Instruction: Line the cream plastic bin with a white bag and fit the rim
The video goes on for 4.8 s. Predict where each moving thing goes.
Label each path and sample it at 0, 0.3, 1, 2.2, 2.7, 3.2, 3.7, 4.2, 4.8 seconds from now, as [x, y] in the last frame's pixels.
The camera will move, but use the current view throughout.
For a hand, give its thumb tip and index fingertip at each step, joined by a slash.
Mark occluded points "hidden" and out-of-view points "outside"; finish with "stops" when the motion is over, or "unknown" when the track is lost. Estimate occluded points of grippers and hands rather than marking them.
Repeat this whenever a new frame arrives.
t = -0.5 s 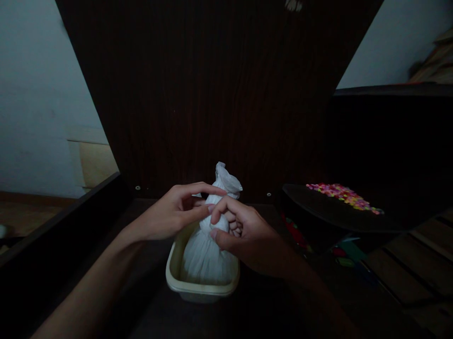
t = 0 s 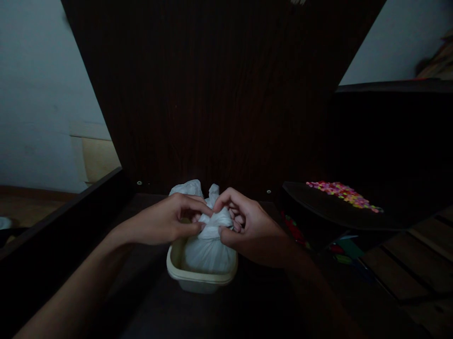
left hand: [207, 227]/[221, 230] [216, 235]/[222, 227] [208, 205]/[207, 207] [208, 211]/[209, 192] [208, 204]/[209, 202] [210, 206]/[214, 213] [210, 212]/[212, 226] [206, 207]/[211, 200] [209, 207]/[213, 209]
right hand: [221, 233]/[216, 217] [218, 226]/[214, 214] [217, 219]/[223, 202] [223, 220]/[216, 198] [218, 220]/[218, 201] [221, 216]/[218, 202] [225, 210]/[216, 204] [225, 208]/[215, 211] [225, 209]/[217, 201]

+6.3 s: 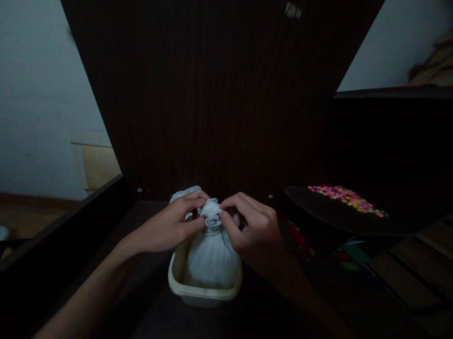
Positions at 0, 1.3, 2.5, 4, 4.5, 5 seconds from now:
left hand: [214, 217]/[216, 225] [212, 218]/[211, 201] [222, 224]/[221, 207] [209, 202]/[206, 201] [217, 209]/[212, 204] [210, 207]/[210, 199]
right hand: [226, 209]/[220, 218] [227, 208]/[222, 216] [227, 208]/[223, 218] [224, 216]/[219, 219] [217, 214]/[207, 203] [224, 212]/[217, 217]

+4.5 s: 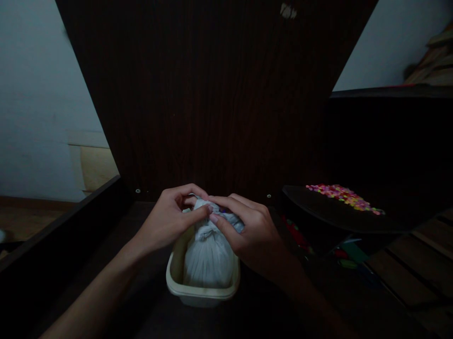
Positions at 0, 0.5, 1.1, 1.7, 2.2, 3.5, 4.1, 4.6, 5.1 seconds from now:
left hand: [215, 209]/[210, 204] [208, 207]/[208, 200] [213, 205]/[207, 198] [208, 208]/[212, 212] [224, 230]/[217, 224] [223, 228]/[221, 223] [224, 235]/[225, 227] [221, 230]/[222, 228] [221, 231]/[223, 227]
right hand: [215, 214]/[205, 203] [222, 212]/[215, 217] [215, 211]/[206, 204] [227, 208]/[220, 214] [236, 205]/[230, 211] [229, 206]/[234, 210] [241, 201]/[260, 228] [230, 209]/[238, 219] [220, 213]/[228, 226]

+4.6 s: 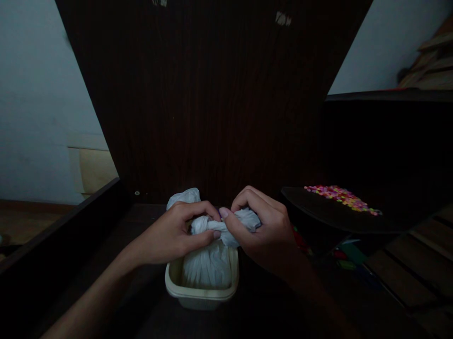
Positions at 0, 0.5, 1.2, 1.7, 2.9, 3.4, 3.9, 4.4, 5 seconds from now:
filled white plastic bag: hidden hidden hidden hidden hidden [252, 198] [258, 198] [249, 215] [246, 213]
cream plastic bin: [202, 269] [202, 269] [202, 269] [202, 269] [202, 269] [202, 269] [202, 257] [203, 256] [204, 261]
left hand: [220, 232]/[220, 229] [219, 232]/[221, 228] [217, 232]/[221, 232] [218, 230]/[220, 223] [214, 227]/[214, 208] [179, 237]/[192, 214] [162, 263]/[183, 220] [175, 319]/[178, 221] [196, 312]/[193, 231]
right hand: [228, 210]/[235, 220] [219, 214]/[226, 227] [216, 223]/[222, 229] [217, 224]/[217, 225] [242, 193]/[248, 191] [278, 168]/[285, 166] [269, 176]/[272, 174] [247, 217]/[252, 206] [248, 223]/[250, 214]

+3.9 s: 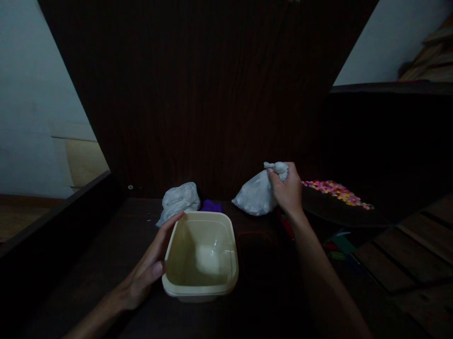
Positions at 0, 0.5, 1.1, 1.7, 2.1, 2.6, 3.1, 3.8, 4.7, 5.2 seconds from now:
filled white plastic bag: [258, 193] [247, 209] [244, 208] [252, 211] stops
cream plastic bin: [201, 256] [201, 254] [202, 258] [213, 302] [214, 304] [212, 300] [202, 278] [197, 259] [195, 257] [194, 253]
purple cloth: [212, 207] [212, 207] [212, 207] [206, 216] [210, 216] [211, 211] [217, 203] [194, 299] [190, 278] [188, 291]
left hand: [158, 261]/[180, 215] [172, 317]/[175, 216] [194, 308]/[190, 226] [188, 319]/[194, 250] [189, 324]/[194, 252] [192, 320]/[200, 251] [197, 297]/[190, 230] [189, 274]/[175, 227] [187, 274]/[169, 224] [184, 266]/[168, 221]
right hand: [269, 171]/[271, 169] [244, 211]/[249, 200] [246, 217]/[247, 208] [208, 232]/[208, 216] [211, 224]/[214, 217] [214, 207]/[216, 207] [220, 193]/[223, 189] [197, 270]/[177, 268] [188, 294]/[193, 297] [180, 327]/[173, 295]

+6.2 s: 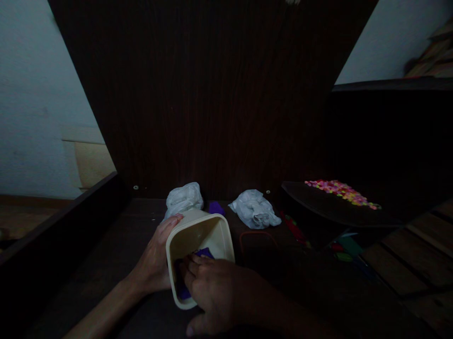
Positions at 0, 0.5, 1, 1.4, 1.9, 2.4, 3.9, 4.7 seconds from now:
cream plastic bin: [200, 255] [199, 253] [200, 253] [200, 255] [201, 257] [202, 259] [203, 258] [203, 264]
purple cloth: [193, 270] [192, 276] [187, 285] [189, 279] [192, 257] [191, 253] [191, 274] hidden
left hand: [191, 266]/[177, 223] [191, 267]/[177, 222] [191, 266]/[177, 222] [192, 270]/[179, 223] [192, 269]/[180, 226] [193, 265]/[182, 228] [192, 268]/[183, 226] [196, 275]/[183, 233]
right hand: outside/[180, 275] [200, 305]/[201, 297] [198, 315]/[202, 313] outside/[187, 300] [169, 337]/[187, 288] outside/[180, 275] [181, 295]/[181, 278] outside/[181, 298]

